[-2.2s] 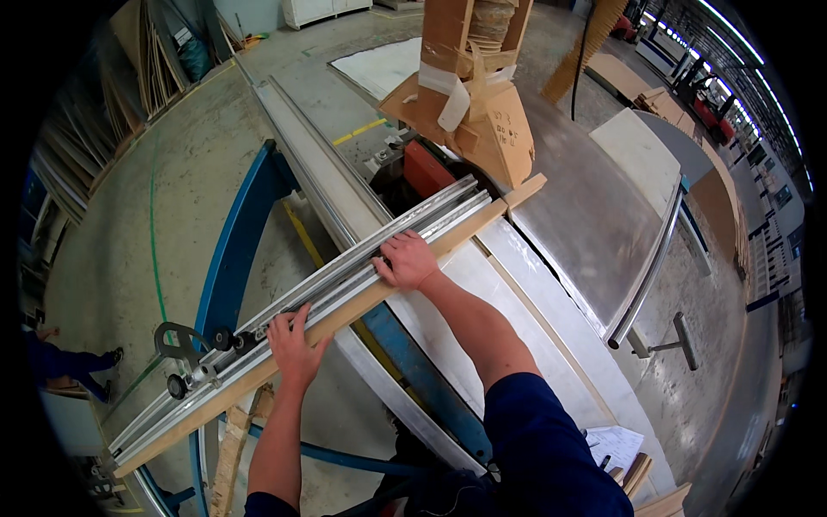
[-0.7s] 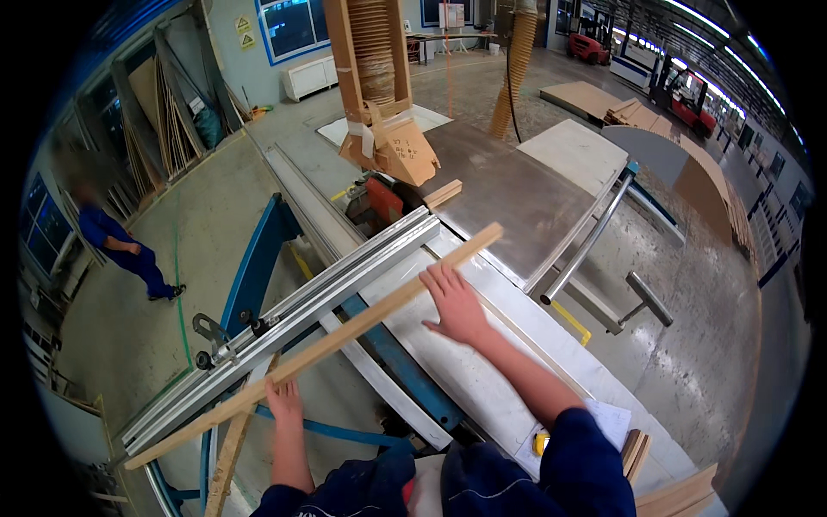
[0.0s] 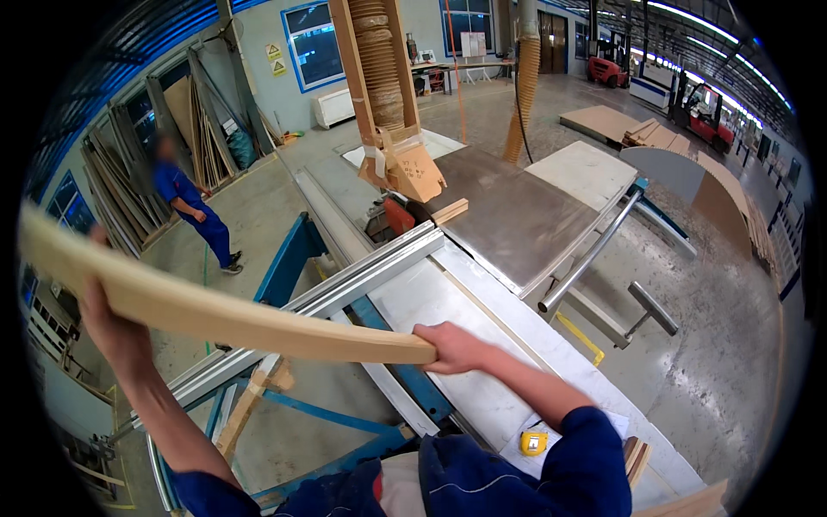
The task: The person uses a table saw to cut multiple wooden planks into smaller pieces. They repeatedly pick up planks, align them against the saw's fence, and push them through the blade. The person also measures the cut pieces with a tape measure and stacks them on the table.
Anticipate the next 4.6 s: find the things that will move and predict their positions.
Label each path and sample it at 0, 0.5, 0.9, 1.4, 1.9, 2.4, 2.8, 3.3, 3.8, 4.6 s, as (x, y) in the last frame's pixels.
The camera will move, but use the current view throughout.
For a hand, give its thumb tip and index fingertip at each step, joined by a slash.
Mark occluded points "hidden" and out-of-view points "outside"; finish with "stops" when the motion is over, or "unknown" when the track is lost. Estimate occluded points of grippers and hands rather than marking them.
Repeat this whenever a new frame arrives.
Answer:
long wooden plank: (233, 323) (510, 207) (568, 251) (540, 279) (496, 309) (504, 314) (518, 315) (513, 321) (505, 311) (451, 269)
bundle of short wood strips: hidden (581, 472) (581, 472) (581, 472) (581, 472) (581, 472) (581, 472) (581, 472) (581, 472) (595, 481)
left hand: (87, 274)/(106, 233) (428, 408)/(414, 371) (418, 419)/(403, 398) (427, 425)/(411, 411) (411, 401)/(412, 381) (403, 410)/(408, 402) (416, 401)/(415, 394) (405, 405)/(409, 403) (409, 410)/(409, 395) (346, 352)/(348, 353)
right hand: (420, 366)/(420, 344) (422, 330)/(422, 331) (461, 338)/(456, 344) (460, 351)/(457, 356) (455, 349)/(442, 355) (470, 346)/(457, 354) (476, 352)/(463, 360) (461, 352)/(449, 359) (450, 366)/(455, 369) (591, 477)/(605, 478)

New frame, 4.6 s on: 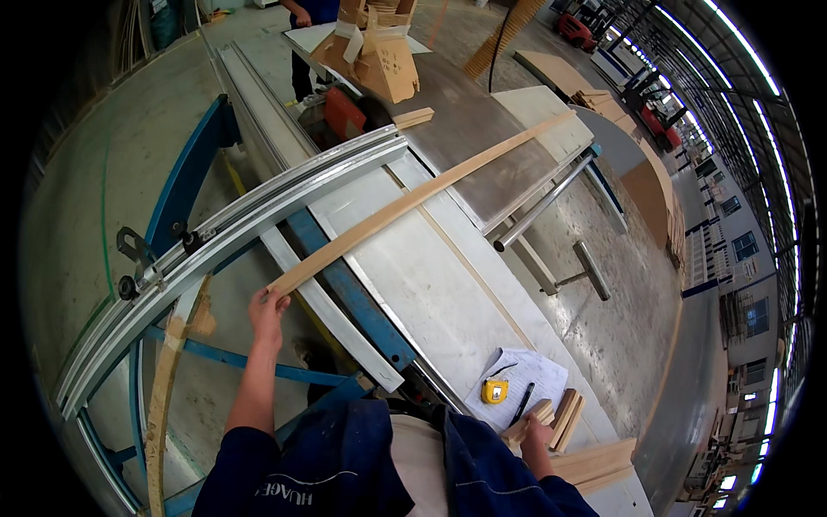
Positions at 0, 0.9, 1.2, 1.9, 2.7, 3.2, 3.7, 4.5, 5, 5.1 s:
long wooden plank: (420, 195) (383, 212) (341, 212) (351, 197) (344, 189) (343, 190) (367, 176) stops
bundle of short wood strips: (530, 421) (427, 320) (437, 331) (437, 331) (437, 331) (437, 331) (437, 331) (430, 325) (425, 322) (423, 323)
grey metal flip stop: (134, 247) (134, 247) (134, 247) (130, 275) (149, 304) (149, 304) (141, 302) (149, 302) stops
left hand: (275, 287)/(274, 286) (255, 289)/(246, 290) (224, 283)/(210, 281) (147, 288)/(154, 303) (174, 314)/(187, 321) (173, 315)/(183, 318) (157, 312)/(166, 313) (166, 321)/(165, 319) (228, 306)/(220, 301) (220, 285)/(210, 283)
right hand: (526, 417)/(536, 418) (429, 339)/(442, 302) (390, 303)/(392, 259) (312, 230)/(287, 193) (310, 224)/(291, 200) (302, 211)/(290, 201) (317, 372)/(306, 354) (429, 348)/(448, 322) stops

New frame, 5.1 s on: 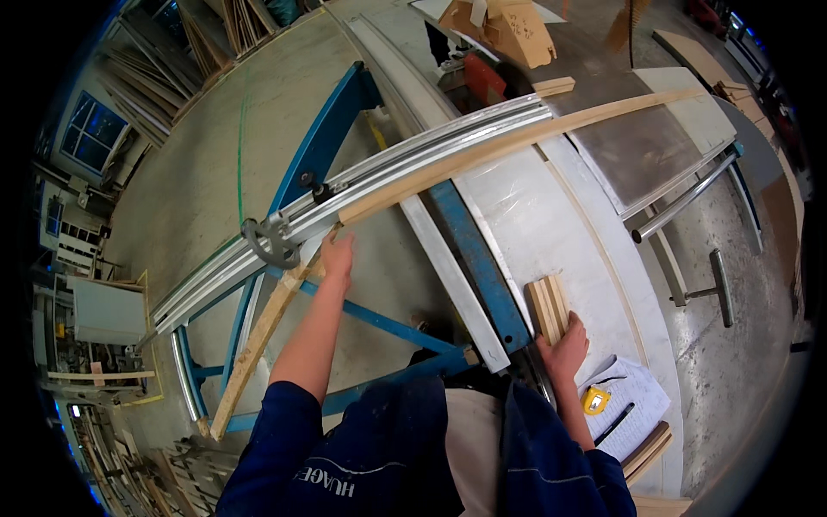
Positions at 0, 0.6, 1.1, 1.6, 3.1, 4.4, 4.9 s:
bundle of short wood strips: (548, 310) (549, 311) (549, 311) (554, 312) (446, 309) (418, 308) (356, 288)
left hand: (350, 235)/(341, 232) (351, 230)/(346, 224) (348, 225)/(342, 220) (350, 213)/(347, 219) (452, 325)/(440, 305) (420, 315)/(418, 301) (342, 287)/(352, 284)
right hand: (542, 338)/(572, 313) (539, 340)/(570, 317) (540, 339)/(573, 315) (545, 340)/(576, 317) (491, 352)/(503, 330) (413, 335)/(417, 302) (357, 317)/(361, 300)

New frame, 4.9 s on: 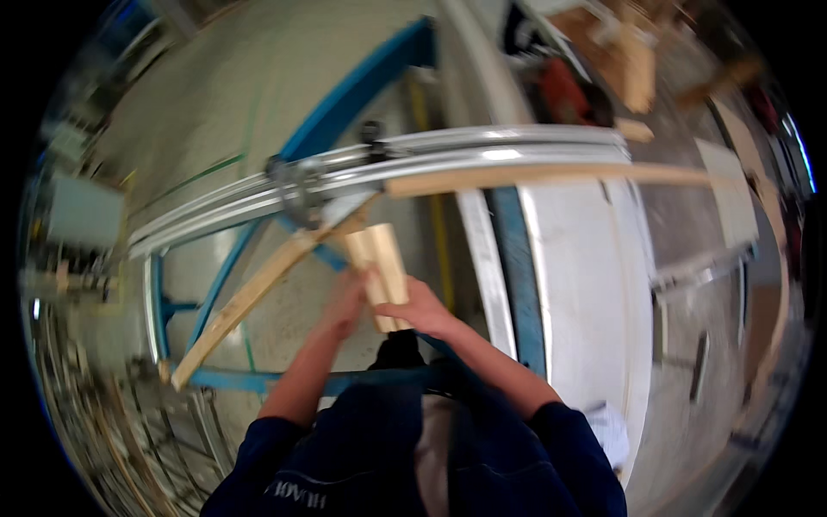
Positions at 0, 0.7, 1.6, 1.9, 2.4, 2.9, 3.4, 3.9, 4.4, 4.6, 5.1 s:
long wooden plank: (549, 173) (549, 173) (549, 173) (549, 173) (538, 173) (520, 176) (519, 179) (529, 185) (545, 184) (538, 188) (553, 174)
bundle of short wood strips: (381, 275) (416, 348) (405, 318) (355, 254) (349, 241) (352, 240) (340, 242) (352, 244) (356, 243) (351, 245) (331, 224)
sliding saw table with aluminium fence: (388, 159) (388, 159) (388, 159) (388, 159) (388, 159) (388, 159) (389, 165) (376, 179) (387, 179) (375, 178) (436, 153)
left hand: (365, 270)/(371, 264) (428, 352)/(423, 341) (395, 345)/(396, 330) (361, 280)/(361, 270) (350, 256)/(354, 255) (353, 247)/(359, 250) (340, 246)/(346, 249) (349, 248)/(354, 255) (352, 244)/(357, 253) (347, 243)/(352, 247) (356, 238)/(333, 218)
right hand: (378, 309)/(381, 287) (458, 345)/(455, 331) (437, 295)/(428, 268) (436, 187)/(431, 190) (430, 185)/(426, 188) (404, 192)/(404, 203) (515, 144)/(519, 135) (522, 145)/(529, 153) (543, 145)/(548, 153) (536, 146)/(542, 153) (512, 143)/(519, 153)

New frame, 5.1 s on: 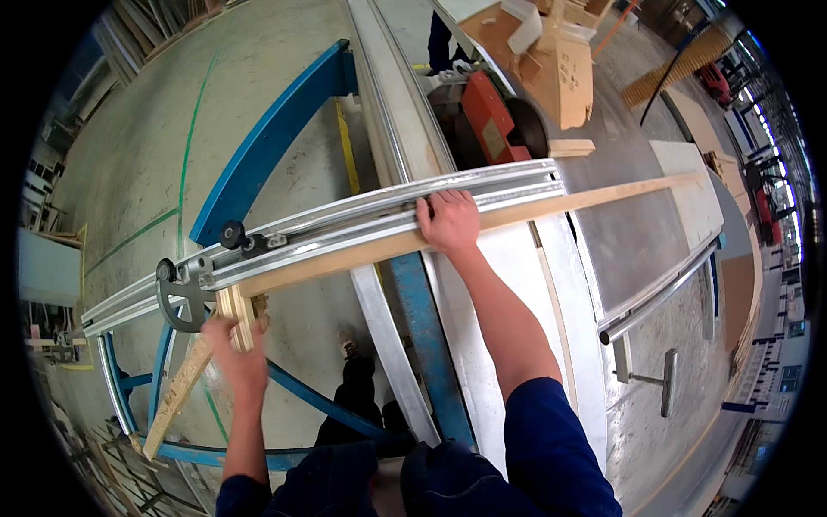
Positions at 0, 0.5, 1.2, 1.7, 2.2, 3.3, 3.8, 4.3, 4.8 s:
long wooden plank: (478, 222) (482, 216) (497, 208) (485, 210) (472, 211) (393, 232) (415, 227) (420, 232) (412, 238)
sliding saw table with aluminium fence: (329, 227) (340, 219) (348, 215) (353, 211) (349, 213) (326, 219) (306, 224) (307, 231) (316, 234)
medium wooden plank: hidden hidden hidden hidden hidden (593, 270) (471, 280) (410, 264) (430, 258)
left hand: (260, 333)/(234, 316) (420, 247)/(400, 205) (454, 235)/(437, 194) (454, 231)/(436, 193) (452, 230)/(434, 192) (460, 228)/(443, 192) (472, 224)/(459, 191) (464, 204)/(464, 191) (468, 227)/(461, 195)
right hand: (421, 199)/(432, 208) (416, 199)/(425, 204) (453, 189)/(459, 194) (600, 201)/(602, 185) (594, 197)/(592, 179) (542, 326)/(539, 307) (364, 300)/(357, 275) (331, 290)/(303, 276) (321, 293)/(296, 280)

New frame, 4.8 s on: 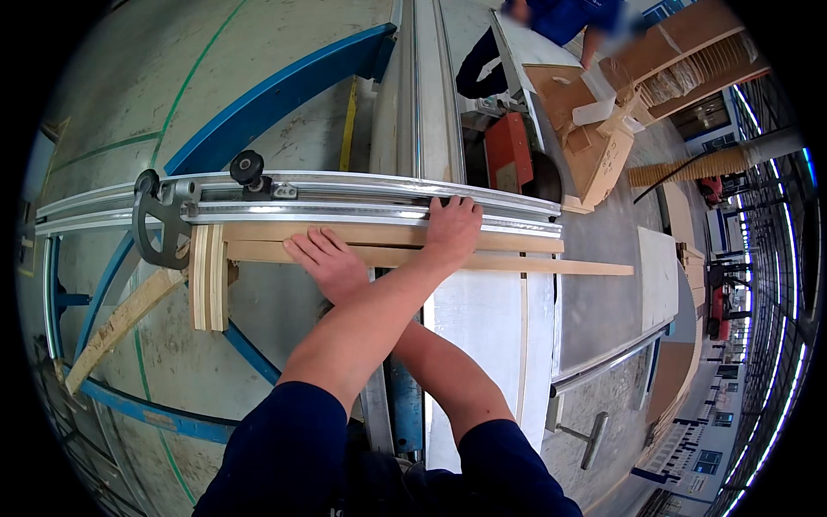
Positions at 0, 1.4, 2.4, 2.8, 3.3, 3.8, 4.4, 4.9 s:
long wooden plank: (394, 235) (397, 220) (393, 238) (412, 233) (437, 233) (445, 227) (437, 224) (434, 224)
sliding saw table with aluminium fence: (310, 200) (291, 187) (314, 195) (354, 194) (392, 198) (404, 191) (405, 188) (385, 186)
medium wooden plank: (433, 261) (377, 246) (432, 245) (462, 249) (491, 246) (498, 245) (479, 239) (436, 241)
left hand: (469, 244)/(472, 212) (494, 227)/(493, 208) (459, 255)/(471, 205) (452, 262)/(466, 208) (472, 258)/(475, 204) (468, 251)/(470, 199) (470, 248)/(475, 196) (474, 248)/(476, 196)
right hand: (310, 264)/(290, 241) (331, 257)/(307, 235) (396, 329)/(396, 312) (482, 224)/(489, 214) (483, 217)/(488, 207) (591, 264)/(599, 250) (578, 237)/(580, 236) (575, 303)/(584, 297)

